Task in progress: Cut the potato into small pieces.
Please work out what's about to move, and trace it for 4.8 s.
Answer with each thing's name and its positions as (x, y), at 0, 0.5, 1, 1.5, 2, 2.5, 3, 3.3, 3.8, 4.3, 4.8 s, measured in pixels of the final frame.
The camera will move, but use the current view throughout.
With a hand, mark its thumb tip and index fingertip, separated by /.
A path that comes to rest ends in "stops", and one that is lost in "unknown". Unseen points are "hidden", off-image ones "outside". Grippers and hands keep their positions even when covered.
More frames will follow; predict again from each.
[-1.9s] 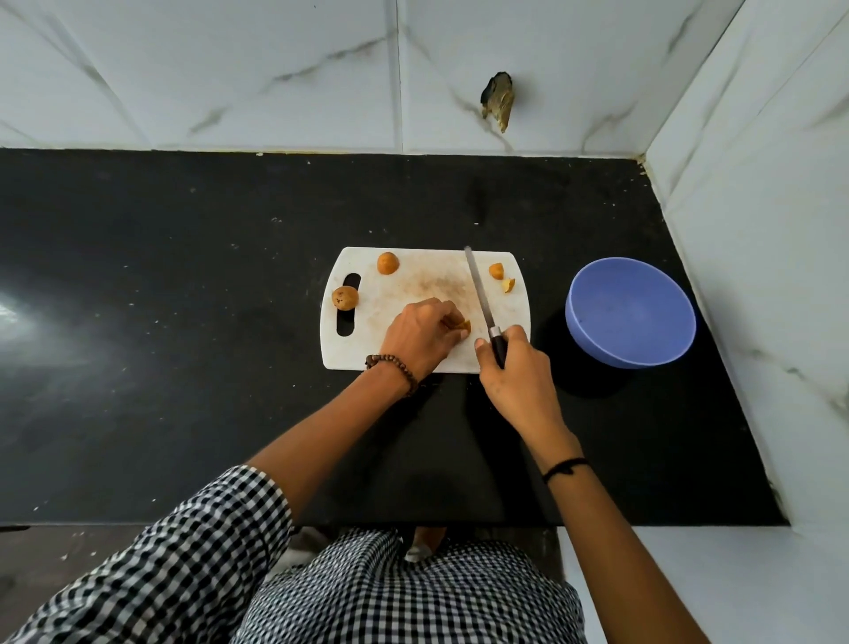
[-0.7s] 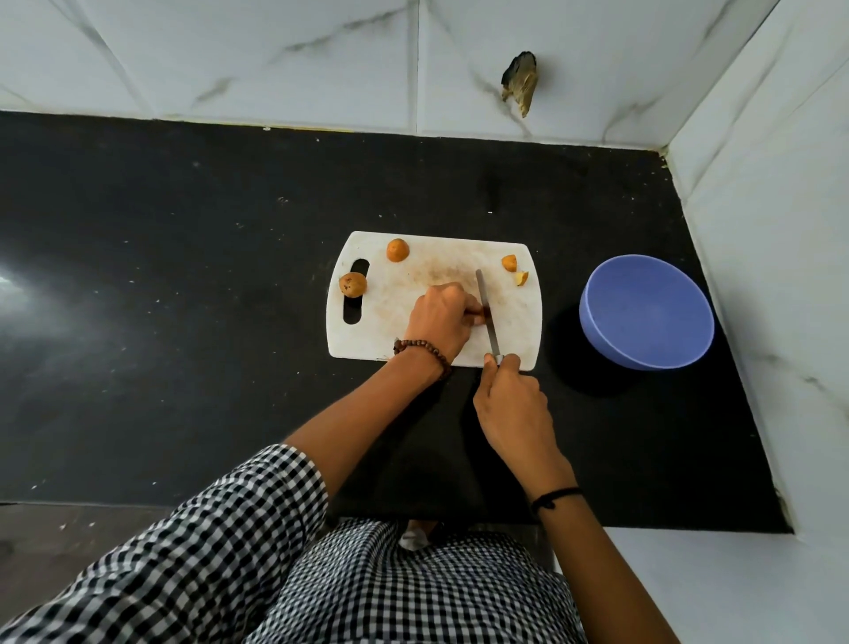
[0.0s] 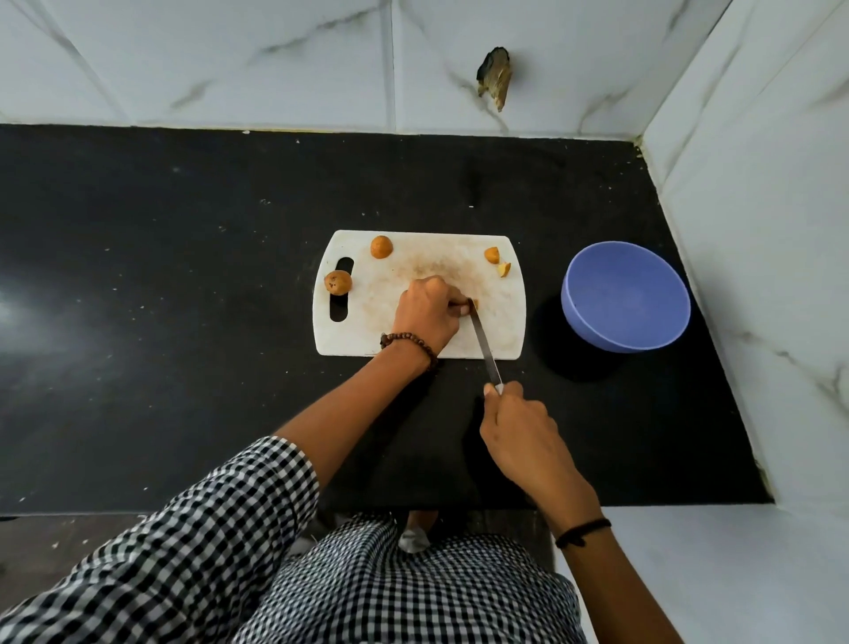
black-handled knife: (488, 359) (520, 355) (505, 334) (489, 330) (487, 321) (490, 325) (498, 344) (516, 356) (505, 258) (518, 229) (481, 250)
small potato chunk: (470, 305) (470, 306) (474, 309) (473, 309) (477, 307) (475, 310) (474, 310) (475, 311) (478, 310) (505, 283) (503, 289)
left hand: (460, 303)/(464, 297) (462, 308)/(483, 288) (475, 312)/(472, 299) (473, 306)/(471, 299) (475, 303)/(474, 298) (474, 305)/(473, 295) (473, 304)/(471, 296) (475, 306)/(472, 296) (473, 313)/(473, 300) (482, 279)/(488, 264) (426, 289)/(436, 279)
right hand: (485, 383)/(490, 405) (520, 380)/(519, 413) (501, 351)/(498, 384) (483, 348)/(478, 375) (483, 341)/(483, 369) (488, 344)/(492, 365) (497, 370)/(503, 390) (520, 380)/(528, 412) (484, 328)/(501, 299) (503, 286)/(519, 268) (470, 301)/(489, 275)

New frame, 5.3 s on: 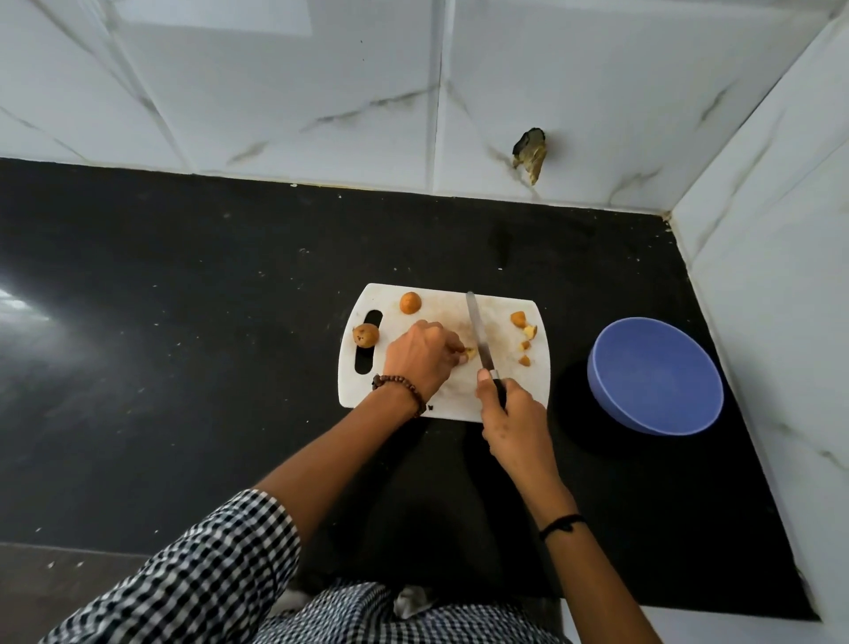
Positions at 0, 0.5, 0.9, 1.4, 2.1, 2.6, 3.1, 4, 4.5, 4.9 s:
black-handled knife: (484, 352) (481, 364) (475, 360) (477, 376) (514, 413) (524, 405) (512, 391) (484, 377) (478, 364) (483, 403)
right hand: (479, 369)/(479, 396) (479, 384)/(479, 410) (471, 386)/(482, 403) (474, 403)/(485, 420) (520, 437)/(527, 475) (525, 426)/(522, 463) (510, 414)/(505, 446) (485, 403)/(477, 431) (470, 382)/(473, 406) (478, 424)/(484, 444)

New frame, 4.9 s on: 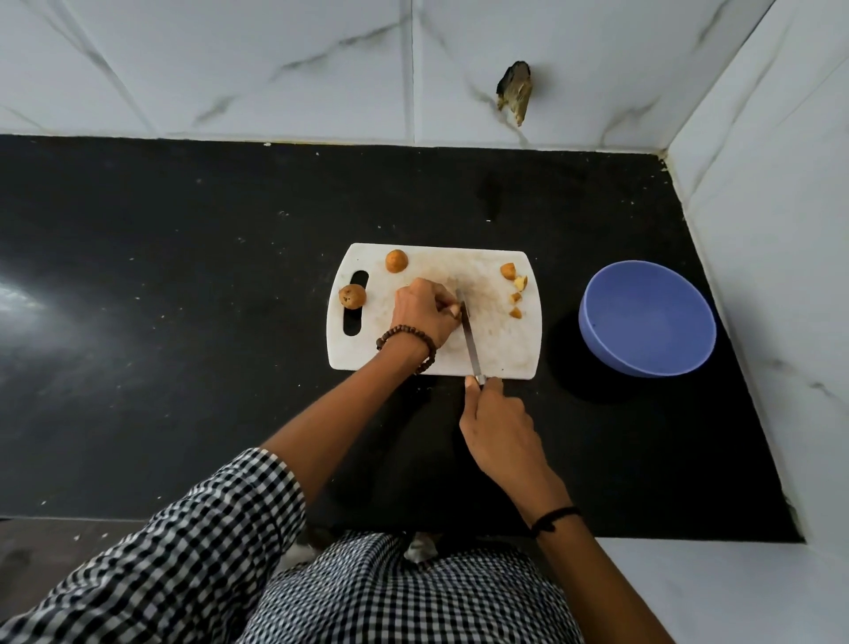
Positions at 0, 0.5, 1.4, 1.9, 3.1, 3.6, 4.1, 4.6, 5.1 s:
black-handled knife: (474, 356) (494, 372) (508, 338) (475, 308) (443, 320) (437, 313) (439, 318) (453, 357) (475, 343)
small potato wedge: (456, 311) (465, 313) (510, 305) stops
rounded potato half: (395, 260) (395, 260) (395, 260) (406, 260) (431, 310) stops
left hand: (452, 308)/(456, 307) (434, 308)/(446, 308) (396, 292)/(399, 279) (398, 261)/(400, 251) (432, 304)/(427, 297) (425, 301)/(422, 291) (417, 299)/(418, 292) (423, 300)/(416, 290) (430, 308)/(425, 293)
right hand: (469, 376)/(477, 397) (494, 400)/(499, 432) (510, 368)/(517, 392) (471, 327)/(480, 354) (442, 346)/(451, 365) (436, 343)/(449, 351) (436, 344)/(448, 355) (457, 389)/(471, 402) (470, 371)/(488, 402)

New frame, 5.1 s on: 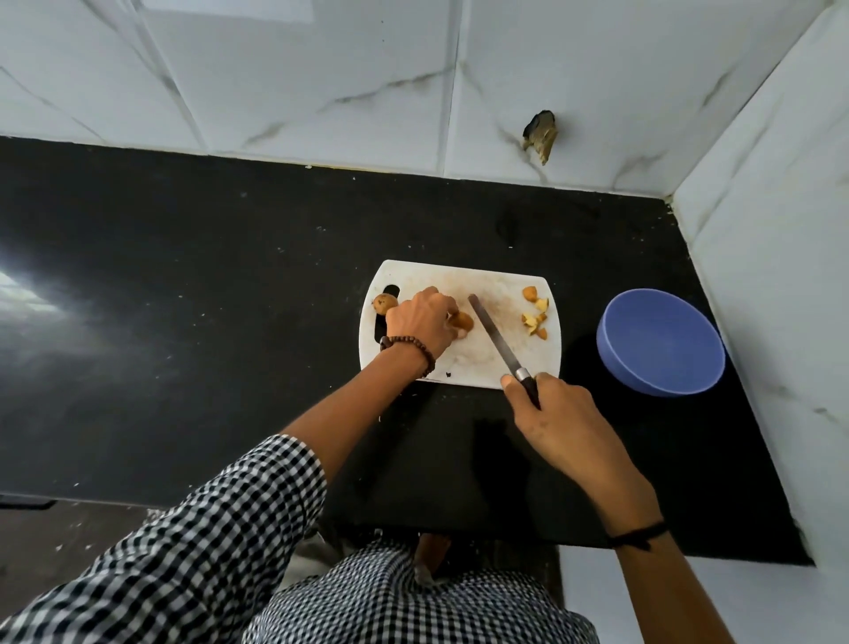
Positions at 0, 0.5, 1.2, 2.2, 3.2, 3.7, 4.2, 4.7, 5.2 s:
black-handled knife: (505, 352) (484, 267) (449, 226) (486, 319) (477, 318) (497, 365) (517, 351) (478, 260) (493, 233)
rounded potato half: (460, 321) (440, 327) (441, 324) (470, 321) (470, 323) (469, 320) (464, 316) (451, 321) (453, 322)
potato quarter: hidden (466, 319) (439, 278) stops
small potato wedge: hidden hidden hidden hidden hidden hidden hidden (460, 313) (459, 286)
right hand: (501, 377)/(515, 408) (460, 321)/(490, 308) (442, 278)/(458, 264) (485, 343)/(488, 360) (477, 342)/(487, 354) (498, 390)/(509, 401) (511, 375)/(525, 402) (460, 307)/(480, 299) (460, 279)/(485, 271)

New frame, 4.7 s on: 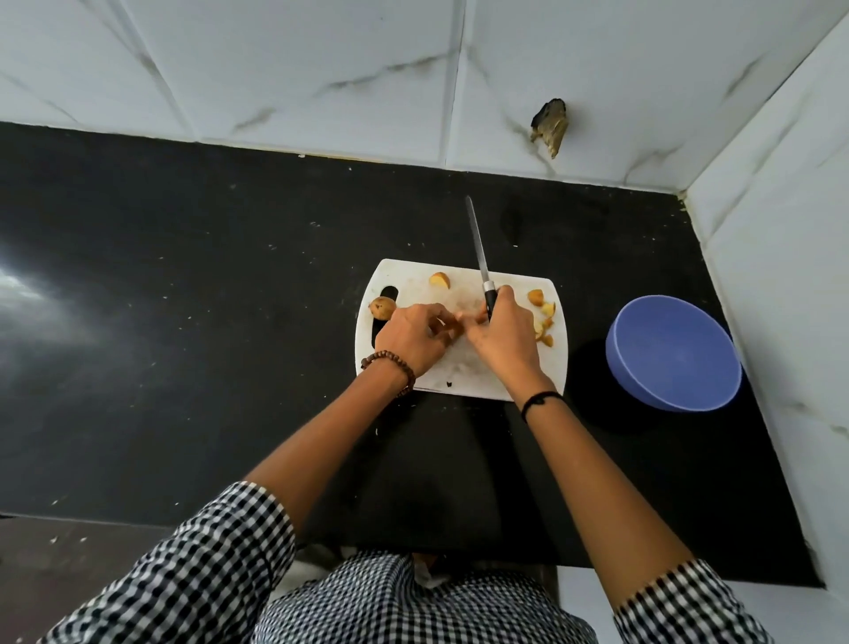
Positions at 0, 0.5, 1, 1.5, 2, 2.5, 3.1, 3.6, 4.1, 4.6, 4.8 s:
black-handled knife: (482, 263) (498, 233) (510, 283) (500, 334) (491, 335) (490, 338) (512, 386) (521, 306) (532, 271) (572, 259) (561, 245)
rounded potato half: (452, 327) (454, 329) (463, 332) (486, 332) (483, 333) (482, 332) (486, 334) (485, 333) (506, 333) (537, 312) (536, 313)
small potato wedge: (462, 317) (461, 288) stops
left hand: (455, 328)/(453, 322) (453, 330)/(453, 322) (464, 329)/(457, 328) (485, 330)/(485, 326) (481, 328)/(483, 323) (481, 328)/(479, 323) (481, 330)/(477, 325) (479, 330)/(476, 318) (496, 329)/(503, 325) (521, 298)/(528, 289) (507, 297)/(515, 288)
right hand: (462, 312)/(484, 304) (462, 282)/(489, 273) (487, 313)/(500, 331) (498, 356)/(499, 378) (485, 357)/(487, 384) (482, 359)/(491, 379) (516, 414)/(522, 435) (499, 363)/(521, 360) (516, 336)/(533, 307) (545, 319)/(567, 300) (541, 306)/(557, 285)

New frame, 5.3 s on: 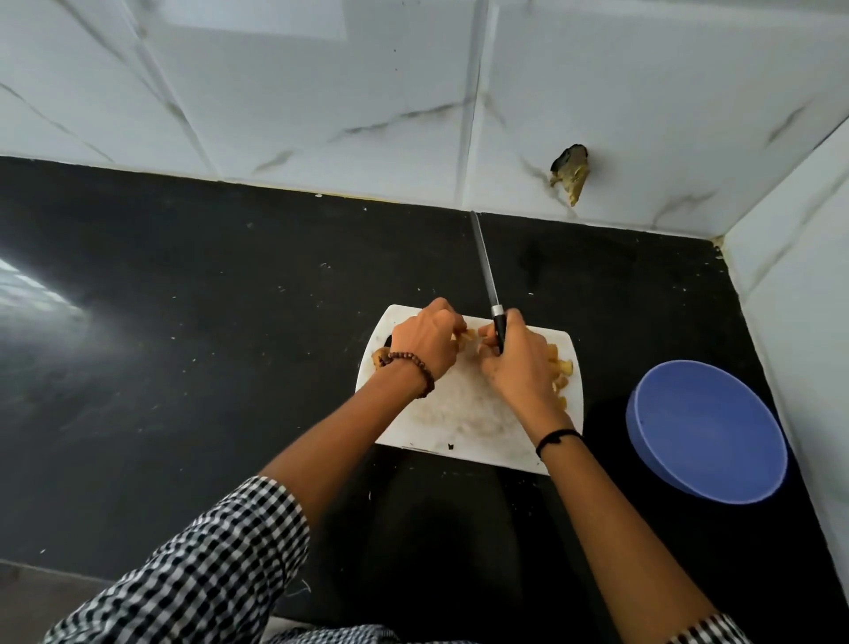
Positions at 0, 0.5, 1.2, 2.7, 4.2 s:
black-handled knife: (490, 285) (533, 305) (534, 361) (488, 409) (491, 430)
small potato wedge: (471, 333) (486, 353) (483, 393) stops
left hand: (456, 337)/(462, 323) (479, 352)/(482, 345) (485, 398)/(479, 383) (477, 390)/(477, 382) (471, 387)/(470, 381)
right hand: (484, 341)/(494, 323) (487, 347)/(508, 352) (510, 406)/(520, 409) (486, 443)/(499, 459) (491, 463)/(502, 478)

